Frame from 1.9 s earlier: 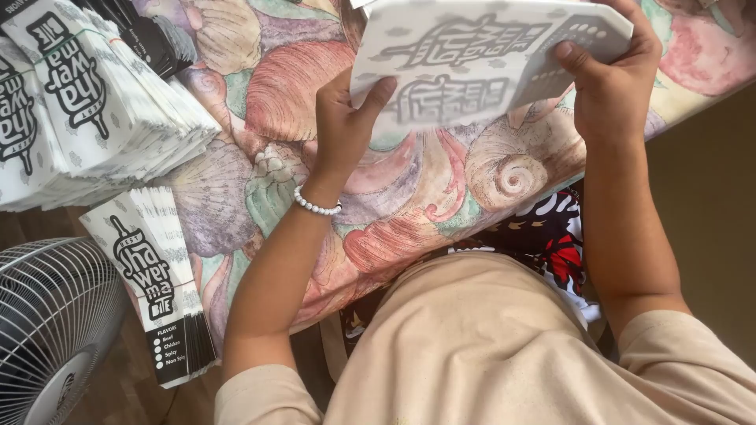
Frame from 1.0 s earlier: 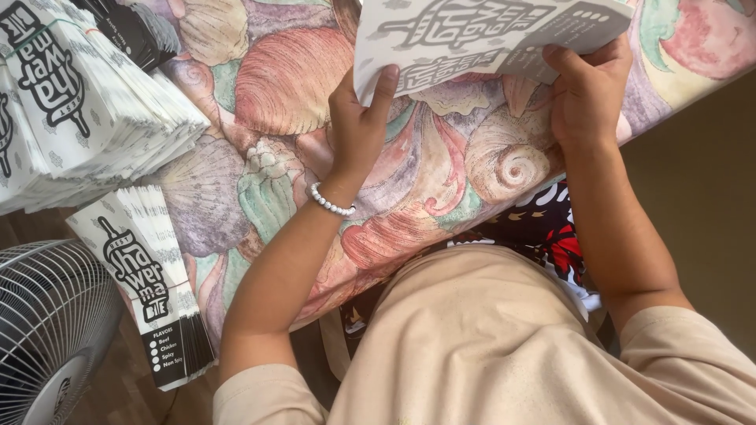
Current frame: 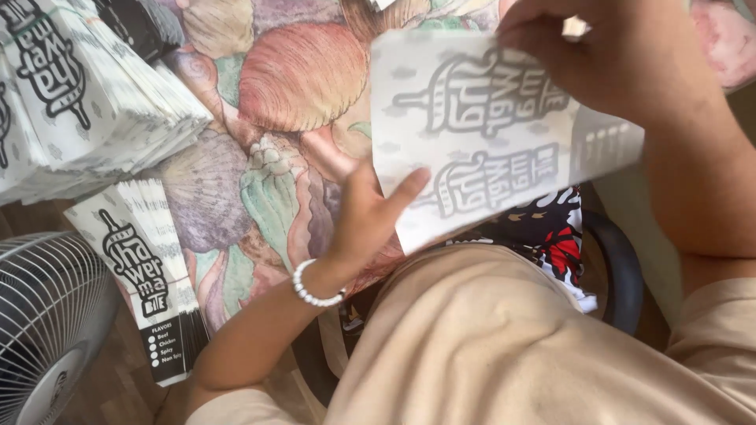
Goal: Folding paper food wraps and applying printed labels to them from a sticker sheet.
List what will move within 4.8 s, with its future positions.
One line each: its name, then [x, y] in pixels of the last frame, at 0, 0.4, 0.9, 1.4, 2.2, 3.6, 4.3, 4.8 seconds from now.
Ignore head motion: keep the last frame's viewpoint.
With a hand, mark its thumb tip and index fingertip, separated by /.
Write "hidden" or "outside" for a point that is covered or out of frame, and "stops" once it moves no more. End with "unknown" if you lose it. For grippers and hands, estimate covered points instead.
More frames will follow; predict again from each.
printed white paper shawarma wrap: [496, 128] [470, 153] [474, 156] [470, 159] [471, 160] [489, 155] stops
left hand: [426, 175]/[423, 147] [395, 96]/[401, 91] [390, 98]/[396, 92] [391, 97]/[387, 103] [379, 100]/[372, 111] [386, 128]/[416, 89] [397, 131]/[439, 93] [405, 137]/[431, 95]
right hand: [524, 22]/[509, 36] [450, 78]/[443, 86] [453, 87]/[448, 92] [461, 95]/[426, 93] [457, 94]/[411, 99] [554, 75]/[500, 73] [554, 78]/[491, 88] [627, 56]/[631, 62]

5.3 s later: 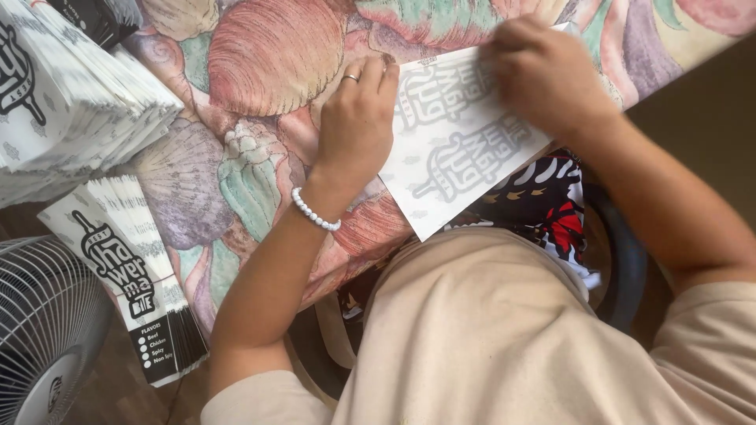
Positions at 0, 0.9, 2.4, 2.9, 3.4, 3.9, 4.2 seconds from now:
printed white paper shawarma wrap: [475, 128] [468, 126] [487, 62] [467, 80] [517, 76] [513, 78] [507, 82]
left hand: [371, 92]/[390, 67] [459, 91]/[431, 51] [374, 67]/[370, 45] [373, 81]/[375, 71] [407, 144]/[412, 138] [405, 153]/[409, 149] [401, 152]/[405, 144]
right hand: [497, 67]/[488, 68] [556, 43]/[544, 51] unknown

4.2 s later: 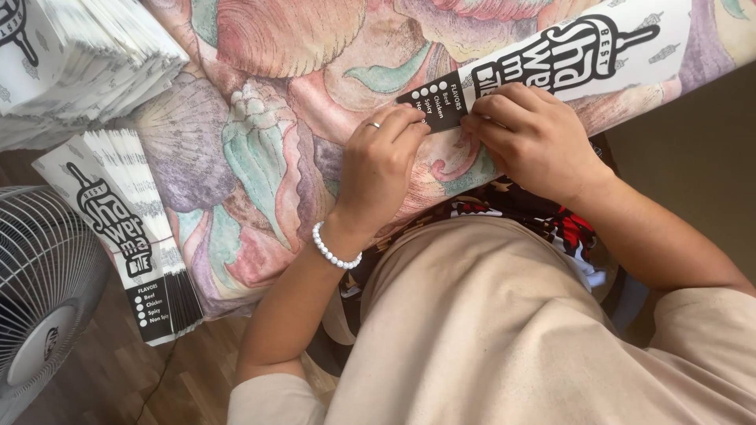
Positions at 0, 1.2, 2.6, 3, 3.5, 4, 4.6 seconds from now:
printed white paper shawarma wrap: [546, 65] [527, 73] [524, 74] [530, 70] [531, 68] [531, 68] [525, 72]
left hand: [420, 132]/[426, 124] [410, 135]/[423, 133] [424, 132]/[457, 115] [423, 133]/[455, 115] [434, 135]/[454, 120] stops
right hand: [476, 125]/[467, 119] [526, 115]/[510, 107] [551, 66]/[547, 76] [594, 98]/[563, 95] [604, 86]/[578, 89] [602, 87]/[581, 90] [551, 35]/[526, 27]

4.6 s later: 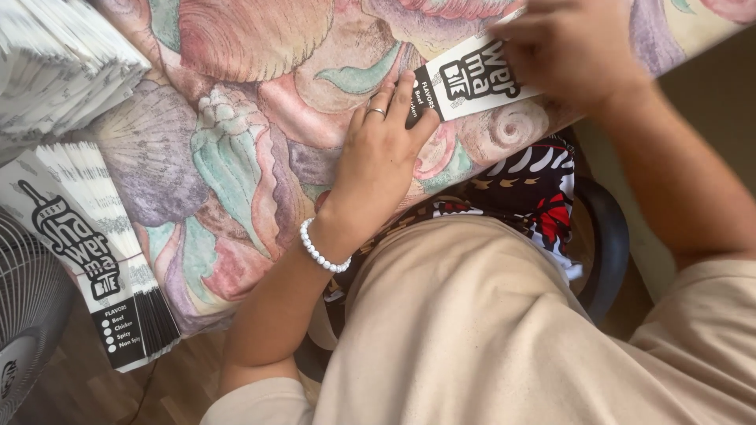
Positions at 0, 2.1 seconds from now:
printed white paper shawarma wrap: [496, 68] [540, 11]
left hand: [401, 133]/[424, 117] outside/[439, 14]
right hand: [519, 32]/[495, 25] [576, 3]/outside

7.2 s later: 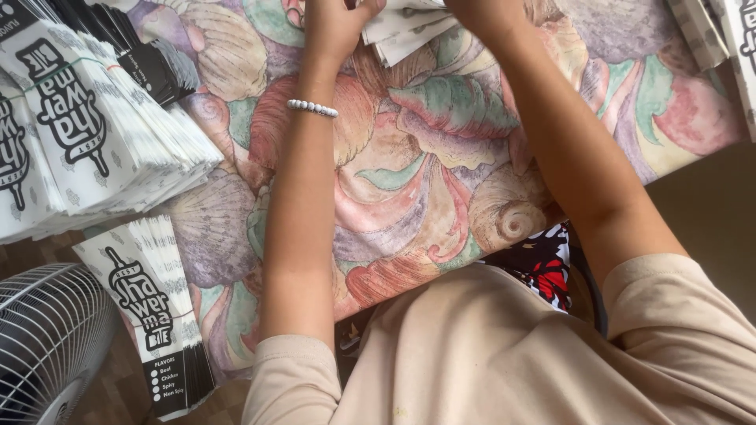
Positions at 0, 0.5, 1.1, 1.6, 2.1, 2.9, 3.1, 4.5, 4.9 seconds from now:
printed white paper shawarma wrap: [408, 14] outside [452, 3] [468, 88] [483, 122] [499, 116] [493, 125] [480, 131] [484, 147]

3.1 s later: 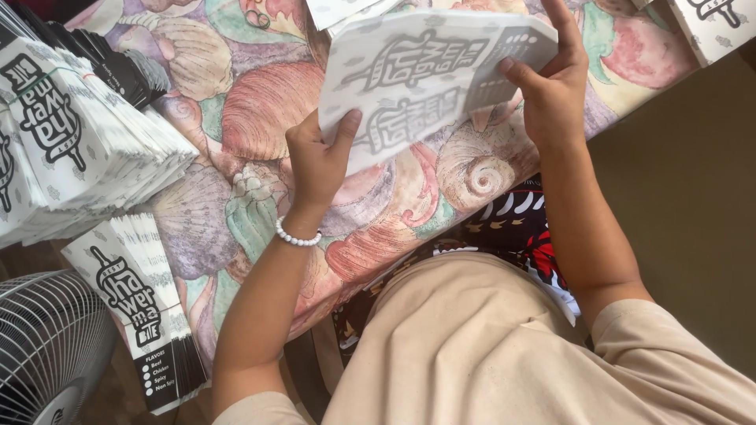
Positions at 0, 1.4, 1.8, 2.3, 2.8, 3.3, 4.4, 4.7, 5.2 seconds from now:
printed white paper shawarma wrap: [431, 83] [411, 81] [419, 98] [429, 166] [428, 171] [427, 173] [426, 173] [436, 171] [441, 167]
left hand: [358, 114]/[356, 101] [368, 124]/[376, 112] [375, 152]/[372, 181] [355, 115]/[359, 111] [352, 118]/[353, 114] [352, 118]/[344, 122] [322, 127]/[330, 127] [346, 148]/[363, 120] [343, 150]/[361, 119]
right hand: [500, 65]/outside [446, 18]/[452, 14] unknown

